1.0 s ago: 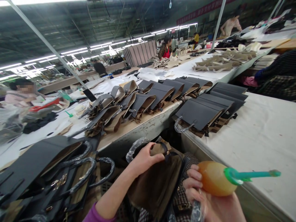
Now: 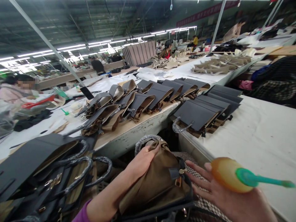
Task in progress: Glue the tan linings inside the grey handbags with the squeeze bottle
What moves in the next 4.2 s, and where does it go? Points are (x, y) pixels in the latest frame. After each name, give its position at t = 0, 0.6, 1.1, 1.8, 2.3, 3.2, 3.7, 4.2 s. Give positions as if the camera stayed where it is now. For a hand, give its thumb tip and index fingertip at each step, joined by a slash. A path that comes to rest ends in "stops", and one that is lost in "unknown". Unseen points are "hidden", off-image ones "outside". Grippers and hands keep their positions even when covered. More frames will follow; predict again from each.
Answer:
amber glue squeeze bottle with green nozzle: (231, 175) (211, 155) (207, 152) (213, 160) (209, 156) (191, 143) (190, 144) (195, 151)
grey handbag with tan lining: (156, 182) (166, 180) (165, 170) (132, 176) (148, 187) (152, 181) (152, 182) (152, 184)
right hand: (231, 169)/(212, 168) (213, 147)/(196, 149) (206, 145)/(193, 147) (216, 156)/(211, 156) (207, 156)/(208, 146) (187, 148)/(189, 134) (186, 149)/(189, 135) (190, 157)/(190, 141)

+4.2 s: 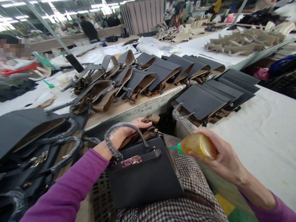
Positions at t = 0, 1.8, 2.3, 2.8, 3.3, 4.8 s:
amber glue squeeze bottle with green nozzle: (198, 146) (203, 163) (210, 155) (190, 137) (187, 136) (192, 145)
grey handbag with tan lining: (143, 171) (145, 173) (141, 158) (142, 157) (143, 159) (142, 170)
left hand: (152, 125)/(153, 124) (155, 131)/(153, 127) (144, 150)/(148, 140) (145, 148)/(149, 145) (147, 153)/(150, 145) (149, 168)/(153, 164)
right hand: (191, 151)/(194, 134) (198, 163)/(197, 152) (210, 151)/(208, 150) (185, 138)/(190, 130) (182, 138)/(186, 130) (189, 144)/(192, 139)

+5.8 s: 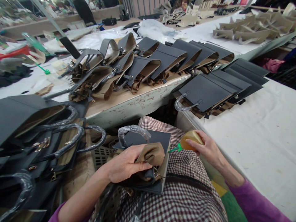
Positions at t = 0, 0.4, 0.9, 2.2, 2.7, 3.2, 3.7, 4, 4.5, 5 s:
amber glue squeeze bottle with green nozzle: (191, 141) (191, 143) (193, 153) (220, 148) (223, 150) (204, 147) (185, 140) (183, 138) (191, 139) (211, 137)
grey handbag with tan lining: (146, 160) (146, 161) (146, 160) (141, 146) (141, 119) (145, 147) (138, 146) (136, 139) (138, 138) (116, 171)
left hand: (155, 166)/(158, 158) (154, 165)/(156, 160) (154, 164)/(159, 156) (145, 141)/(145, 136) (107, 109)/(112, 104) (120, 131)/(123, 122) (123, 182)/(100, 153) (147, 159)/(155, 138) (145, 137)/(146, 133) (108, 134)/(114, 132)
right hand: (187, 139)/(189, 135) (188, 140)/(189, 138) (190, 150)/(188, 146) (223, 149)/(210, 141) (231, 147)/(208, 143) (213, 138)/(190, 138) (189, 129)/(177, 131) (185, 127)/(173, 131) (196, 126)/(182, 131) (216, 130)/(201, 129)

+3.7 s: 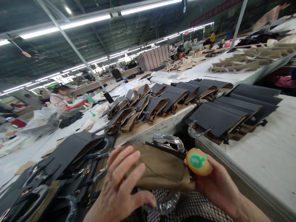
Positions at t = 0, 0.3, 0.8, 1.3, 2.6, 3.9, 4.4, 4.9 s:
amber glue squeeze bottle with green nozzle: (198, 162) (195, 159) (201, 160) (223, 159) (208, 146) (219, 164) (226, 178) (233, 164)
grey handbag with tan lining: (160, 168) (158, 162) (159, 161) (146, 185) (169, 188) (171, 194) (170, 193) (167, 168)
left hand: (152, 194)/(142, 162) (168, 182)/(173, 161) (165, 161)/(165, 158) (140, 155)/(143, 155) (167, 151)/(167, 151) (166, 152)/(167, 152) (165, 152)/(165, 154) (161, 147)/(163, 149)
right hand: (199, 152)/(190, 154) (195, 149)/(187, 154) (204, 148)/(192, 153) (224, 152)/(213, 152) (200, 150)/(205, 138) (210, 169)/(209, 153) (217, 183)/(215, 166) (228, 161)/(231, 157)

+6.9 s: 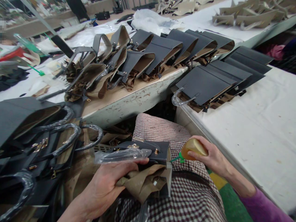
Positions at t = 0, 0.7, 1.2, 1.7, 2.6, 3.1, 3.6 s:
amber glue squeeze bottle with green nozzle: (193, 149) (194, 152) (196, 151) (196, 152) (205, 170) (205, 160) (199, 155)
grey handbag with tan lining: (142, 170) (141, 175) (142, 175) (143, 175) (141, 176) (141, 173) (141, 170)
left hand: (136, 179)/(143, 170) (136, 198)/(144, 177) (135, 199)/(143, 178) (136, 197)/(142, 178) (135, 194)/(144, 178) (134, 191)/(142, 174) (135, 189)/(142, 173)
right hand: (188, 150)/(190, 141) (189, 153)/(191, 144) (191, 147)/(192, 145) (192, 148)/(191, 149) (203, 165)/(196, 165) (201, 155)/(197, 155) (195, 151)/(194, 148)

